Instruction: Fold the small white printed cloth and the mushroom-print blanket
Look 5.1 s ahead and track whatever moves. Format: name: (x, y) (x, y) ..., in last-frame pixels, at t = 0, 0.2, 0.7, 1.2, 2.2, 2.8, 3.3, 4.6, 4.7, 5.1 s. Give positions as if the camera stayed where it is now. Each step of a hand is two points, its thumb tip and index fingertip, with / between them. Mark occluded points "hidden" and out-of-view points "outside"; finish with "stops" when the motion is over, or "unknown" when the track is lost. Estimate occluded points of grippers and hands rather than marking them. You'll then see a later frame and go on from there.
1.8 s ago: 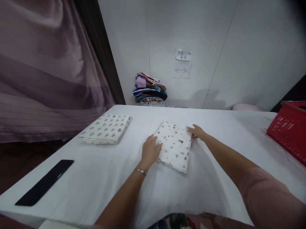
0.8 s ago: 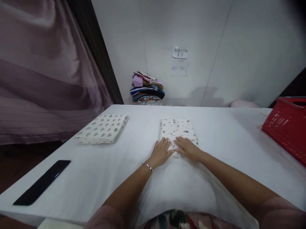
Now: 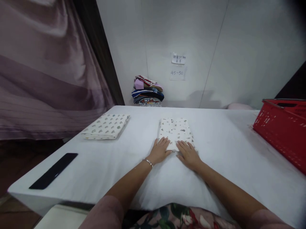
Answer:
left hand: (172, 151)/(171, 141) (176, 151)/(175, 141) (176, 150)/(175, 142) (173, 142)/(170, 135) (171, 127)/(165, 124) (170, 126)/(166, 122) (170, 123)/(166, 119) (165, 130)/(160, 126) (165, 132)/(159, 128) (165, 135)/(159, 133)
right hand: (178, 155)/(175, 144) (179, 155)/(176, 144) (185, 154)/(182, 144) (184, 152)/(182, 143) (176, 141)/(177, 135) (176, 125)/(180, 121) (176, 125)/(180, 121) (186, 141)/(189, 134) (189, 141)/(193, 135) (190, 144)/(192, 135)

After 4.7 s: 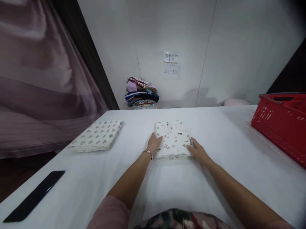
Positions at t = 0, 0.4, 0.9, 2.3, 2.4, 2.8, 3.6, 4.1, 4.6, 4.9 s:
folded white cloth with small prints: (172, 138) (172, 138) (181, 142) (182, 143) (182, 143) (182, 143) (181, 140) (182, 135) stops
left hand: (161, 137)/(155, 133) (162, 141)/(155, 139) (176, 151)/(170, 149) (176, 138)/(173, 132) (176, 138)/(173, 132) (170, 133)/(166, 128) (163, 133)/(159, 134) (173, 136)/(169, 130) stops
right hand: (188, 145)/(191, 137) (188, 149)/(190, 138) (202, 143)/(197, 133) (191, 147)/(192, 139) (192, 148)/(192, 141) (190, 142)/(193, 134) (193, 131)/(196, 127) (179, 137)/(180, 131) (190, 141)/(191, 135) (193, 140)/(195, 134)

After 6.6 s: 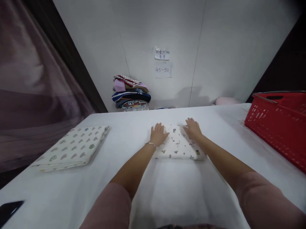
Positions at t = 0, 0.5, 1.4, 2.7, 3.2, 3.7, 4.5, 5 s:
folded white cloth with small prints: (176, 140) (176, 140) (176, 140) (161, 146) (159, 146) (157, 146) (153, 145) (153, 145)
left hand: (168, 133)/(164, 127) (167, 132)/(162, 126) (162, 131)/(157, 126) (137, 138)/(132, 141) (145, 128)/(139, 126) (145, 142)/(138, 135) (172, 149)/(168, 147) (168, 147)/(168, 148)
right hand: (185, 126)/(186, 121) (180, 132)/(182, 126) (180, 131)/(182, 126) (180, 140)/(180, 136) (176, 156)/(180, 156) (172, 160)/(177, 160) (175, 135)/(175, 136) (173, 136)/(173, 137)

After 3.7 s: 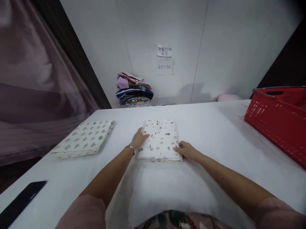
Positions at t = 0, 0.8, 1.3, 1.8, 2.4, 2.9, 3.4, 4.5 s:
left hand: (149, 134)/(142, 128) (173, 140)/(170, 139) (169, 139)/(169, 140) (170, 139)/(169, 141) (174, 141)/(171, 141) (173, 142)/(171, 141) (173, 142)/(171, 142) (180, 167)/(177, 154)
right hand: (173, 149)/(178, 150) (176, 128)/(176, 129) stops

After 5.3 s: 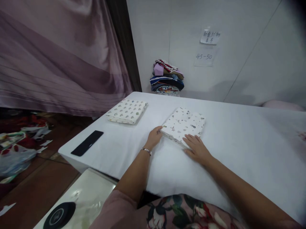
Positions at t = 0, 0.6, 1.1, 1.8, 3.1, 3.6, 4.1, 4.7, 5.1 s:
left hand: (161, 134)/(163, 127) (160, 131)/(163, 126) (159, 132)/(162, 127) (177, 136)/(178, 131) (174, 133)/(175, 129) (172, 133)/(171, 137) (175, 136)/(172, 132) stops
right hand: (185, 150)/(182, 139) (187, 148)/(183, 139) (187, 148)/(182, 140) (184, 137)/(182, 129) (195, 123)/(201, 119) (203, 134)/(201, 124) (176, 119)/(178, 112) (170, 119)/(172, 114) (185, 119)/(188, 115)

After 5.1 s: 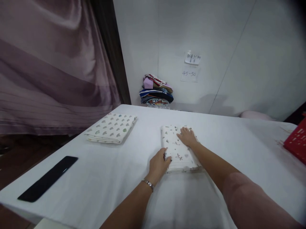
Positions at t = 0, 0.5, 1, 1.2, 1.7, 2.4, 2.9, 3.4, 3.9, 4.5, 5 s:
left hand: (169, 157)/(166, 149) (169, 157)/(167, 149) (169, 157)/(167, 149) (170, 156)/(167, 149) (177, 169)/(172, 157) (173, 168)/(172, 159) (173, 168)/(173, 158) (173, 168)/(173, 159) (173, 168)/(173, 159) (173, 167)/(172, 158) (173, 167)/(175, 160)
right hand: (178, 134)/(180, 129) (181, 145)/(182, 139) (186, 151)/(185, 145) (195, 151)/(191, 148) (220, 161)/(214, 158) (215, 164)/(216, 171) (214, 160)/(215, 166) (212, 162)/(214, 166) (215, 161)/(217, 166) (212, 162)/(214, 167) (213, 161)/(214, 165)

